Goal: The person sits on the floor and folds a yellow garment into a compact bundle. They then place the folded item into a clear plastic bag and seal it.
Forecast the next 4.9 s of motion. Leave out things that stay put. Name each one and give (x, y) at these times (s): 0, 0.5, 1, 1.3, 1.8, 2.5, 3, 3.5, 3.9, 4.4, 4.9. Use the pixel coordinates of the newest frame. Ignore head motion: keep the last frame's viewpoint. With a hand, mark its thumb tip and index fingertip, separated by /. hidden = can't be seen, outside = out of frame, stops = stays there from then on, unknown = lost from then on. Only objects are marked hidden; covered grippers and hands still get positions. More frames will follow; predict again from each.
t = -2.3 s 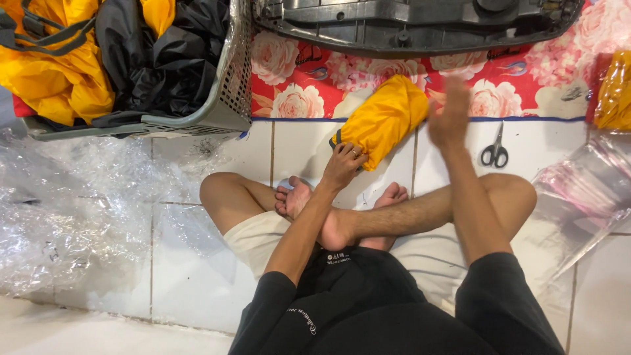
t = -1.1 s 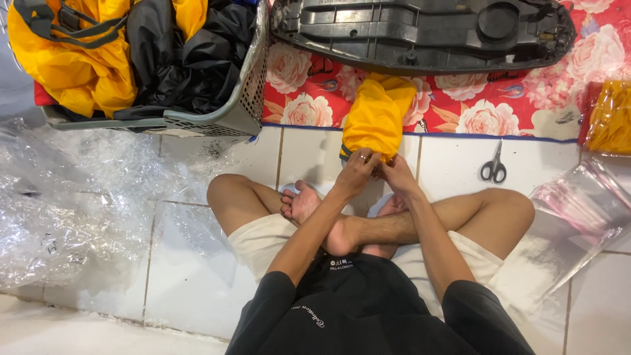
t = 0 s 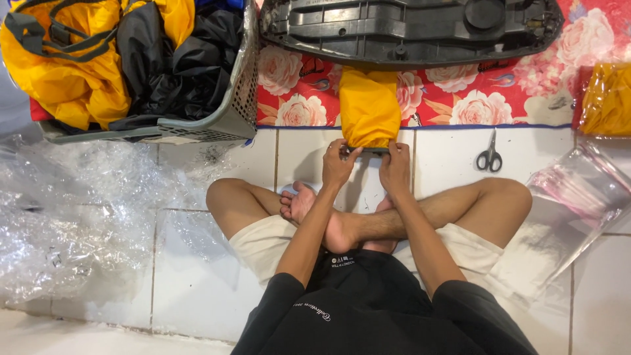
clear plastic bag: hidden hidden (552, 238) (568, 239) (417, 179) (391, 190) (428, 177) (355, 153) (344, 137) (356, 178) (367, 172)
left hand: (361, 147)/(348, 142) (350, 142)/(340, 135) (361, 143)/(353, 140) (359, 149)/(355, 145) (389, 184)/(389, 160) (386, 194)/(388, 190) (387, 198)/(390, 176) (306, 134)/(303, 132) (339, 153)/(333, 140) (344, 152)/(341, 146) (346, 155)/(355, 148)
right hand: (388, 154)/(391, 139) (435, 179)/(447, 161) (545, 259)/(563, 256) (594, 254)/(597, 248) (407, 193)/(416, 175) (400, 166)/(419, 126) (492, 145)/(493, 147) (403, 173)/(403, 165) (356, 155)/(358, 151) (357, 159)/(356, 153) (395, 115)/(420, 118)

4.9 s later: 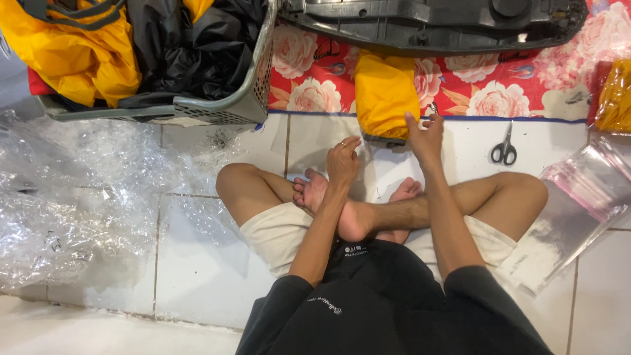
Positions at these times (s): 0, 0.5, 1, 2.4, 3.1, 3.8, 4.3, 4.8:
folded yellow garment with grey trim: (386, 97) (385, 98) (440, 107) (421, 147) (404, 167) (384, 163) (380, 142) (371, 141)
clear plastic bag: (373, 170) (356, 163) (362, 163) (370, 164) (366, 170) (356, 153) (349, 97) (346, 103)
left hand: (352, 151)/(362, 145) (335, 152)/(340, 135) (345, 156)/(355, 137) (353, 156)/(360, 139) (348, 157)/(360, 132) (339, 160)/(348, 133) (346, 138)/(347, 123) (340, 135)/(339, 136)
right hand: (407, 112)/(430, 116) (384, 120)/(406, 114) (455, 131)/(458, 118) (427, 138)/(420, 154) (412, 153)/(399, 165) (388, 149)/(386, 148) (395, 135)/(394, 137) (386, 134)/(382, 142)

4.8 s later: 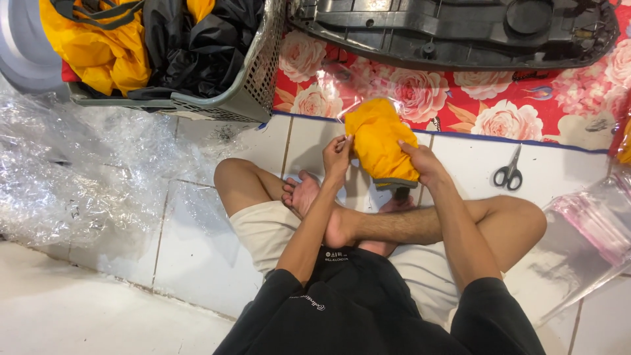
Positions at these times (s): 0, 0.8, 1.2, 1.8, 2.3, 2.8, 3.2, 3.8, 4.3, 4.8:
folded yellow garment with grey trim: (382, 143) (365, 154) (371, 146) (366, 155) (365, 152) (373, 139) (360, 154) (369, 150) (369, 149) (354, 139)
clear plastic bag: (360, 104) (357, 132) (359, 113) (352, 124) (353, 122) (365, 102) (350, 116) (363, 128) (360, 132) (346, 124)
left hand: (351, 134)/(350, 136) (351, 138)/(339, 137) (338, 143)/(338, 140) (360, 143)/(359, 127) (367, 133)/(365, 131) (367, 140)/(363, 132) (339, 121)/(351, 118) (371, 152)/(362, 141) (362, 149)/(356, 141) (347, 141)/(343, 133)
right hand: (395, 138)/(392, 146) (373, 143)/(371, 149) (391, 141)/(391, 138) (372, 147)/(375, 148) (376, 148)/(375, 156) (389, 138)/(384, 147) (367, 150)/(365, 151) (381, 143)/(389, 143) (401, 144)/(396, 145) (379, 159)/(379, 147)

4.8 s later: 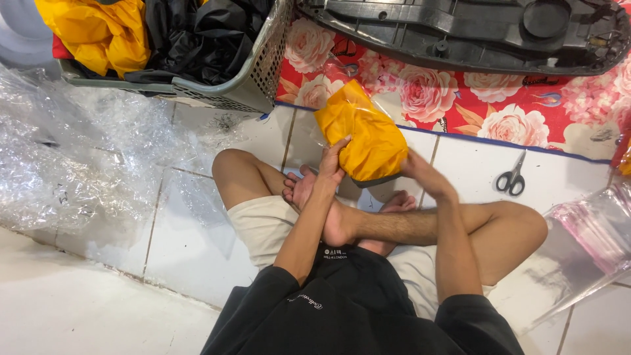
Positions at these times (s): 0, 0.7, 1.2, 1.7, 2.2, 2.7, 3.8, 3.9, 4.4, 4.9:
folded yellow garment with grey trim: (362, 134) (362, 136) (371, 127) (365, 132) (383, 151) (404, 175) (411, 192) (415, 198) (420, 177) (413, 174)
clear plastic bag: (355, 118) (359, 121) (367, 119) (363, 124) (383, 147) (404, 178) (410, 194) (414, 200) (420, 179) (413, 176)
left hand: (354, 135)/(350, 127) (355, 135)/(355, 127) (369, 139)/(367, 132) (341, 127)/(328, 137) (355, 148)/(348, 147) (377, 179)/(368, 158) (370, 172)/(356, 176) (364, 181)/(364, 178) (363, 162)/(369, 150) (373, 168)/(376, 164)
right hand: (388, 157)/(387, 144) (385, 156)/(380, 156) (395, 144)/(393, 146) (389, 151)/(389, 148) (406, 170)/(411, 169) (433, 182)/(446, 183) (449, 199)/(452, 192) (452, 205)/(458, 194) (477, 181)/(491, 183) (478, 184)/(450, 178)

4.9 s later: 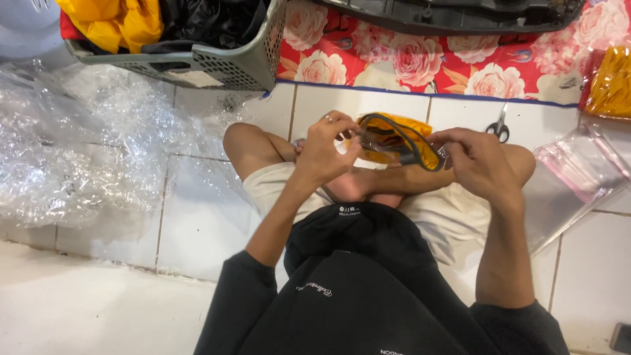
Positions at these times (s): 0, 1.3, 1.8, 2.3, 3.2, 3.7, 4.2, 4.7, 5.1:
folded yellow garment with grey trim: (396, 141) (402, 138) (436, 129) (406, 145) (372, 130) (361, 137) (391, 117) (393, 123) (391, 141)
clear plastic bag: (396, 143) (400, 140) (436, 130) (407, 145) (379, 119) (364, 131) (395, 119) (393, 125) (392, 143)
left hand: (360, 138)/(362, 135) (343, 133)/(349, 148) (375, 167)/(392, 129) (365, 131)/(366, 126) (355, 64)/(334, 51) (360, 128)/(349, 128) (385, 155)/(383, 140) (361, 112)/(346, 112) (362, 112)/(358, 111)
right hand: (454, 144)/(429, 143) (443, 167)/(443, 142) (450, 154)/(450, 140) (464, 140)/(466, 139) (457, 78)/(471, 58) (360, 160)/(378, 146) (439, 124)/(430, 131) (436, 104)/(435, 110) (423, 144)/(414, 138)

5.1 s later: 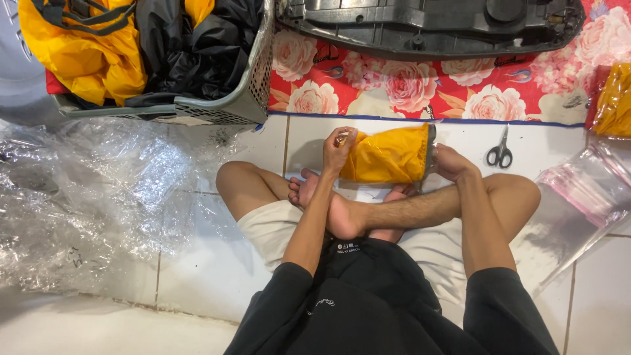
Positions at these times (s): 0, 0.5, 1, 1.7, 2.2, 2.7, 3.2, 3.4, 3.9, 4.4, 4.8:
folded yellow garment with grey trim: (387, 155) (386, 152) (386, 153) (377, 149) (386, 133) (382, 132) (357, 136) (355, 134) (351, 133) (346, 135) (354, 128)
clear plastic bag: (388, 157) (386, 154) (387, 155) (379, 151) (386, 133) (382, 132) (357, 136) (355, 135) (351, 136) (349, 138) (354, 132)
left hand: (357, 129)/(353, 128) (356, 130)/(352, 132) (354, 130)/(346, 139) (398, 150)/(400, 127) (344, 137)/(336, 127) (337, 135)/(322, 131) (410, 172)/(401, 152) (390, 175)/(396, 155) (370, 150)/(377, 139) (374, 158)/(379, 154) (372, 180)/(376, 173)
right hand: (420, 156)/(411, 150) (415, 166)/(405, 144) (419, 151)/(415, 151) (403, 166)/(397, 160) (411, 141)/(407, 138) (413, 134)/(421, 131) (384, 176)/(393, 174) (389, 172)/(391, 175) (369, 170)/(365, 153) (353, 175)/(363, 144) (359, 159)/(355, 138)

